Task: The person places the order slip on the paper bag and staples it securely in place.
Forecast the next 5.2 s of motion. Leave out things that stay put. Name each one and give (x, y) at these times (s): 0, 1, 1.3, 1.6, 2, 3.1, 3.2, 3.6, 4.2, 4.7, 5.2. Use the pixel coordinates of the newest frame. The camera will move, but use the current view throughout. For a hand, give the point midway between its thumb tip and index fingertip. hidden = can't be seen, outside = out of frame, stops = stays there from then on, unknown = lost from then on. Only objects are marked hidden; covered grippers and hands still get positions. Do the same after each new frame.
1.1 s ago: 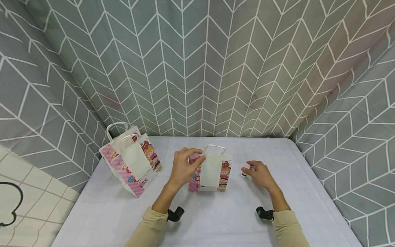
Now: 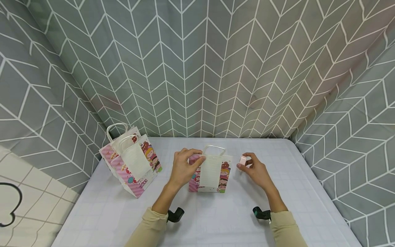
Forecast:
small pink stapler: (243, 163) (215, 146) (211, 148) (211, 150) stops
right hand: (240, 161) (213, 148) (209, 151) (209, 154) stops

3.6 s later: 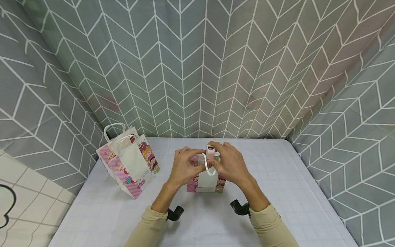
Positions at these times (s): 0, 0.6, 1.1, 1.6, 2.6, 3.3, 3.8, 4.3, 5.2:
small pink and white printed paper bag: (207, 174) (207, 174) (207, 174) (207, 174) (207, 174) (206, 175) (206, 174) (206, 173) (199, 163)
small pink stapler: (210, 152) (211, 153) (211, 153) (211, 153) (211, 153) (211, 152) (212, 152) (222, 145) (238, 142)
left hand: (207, 161) (207, 161) (206, 160) (207, 160) (207, 161) (198, 159) (196, 165) (194, 168) (183, 166)
right hand: (206, 155) (205, 156) (207, 155) (207, 155) (207, 155) (206, 155) (207, 154) (218, 145) (236, 141)

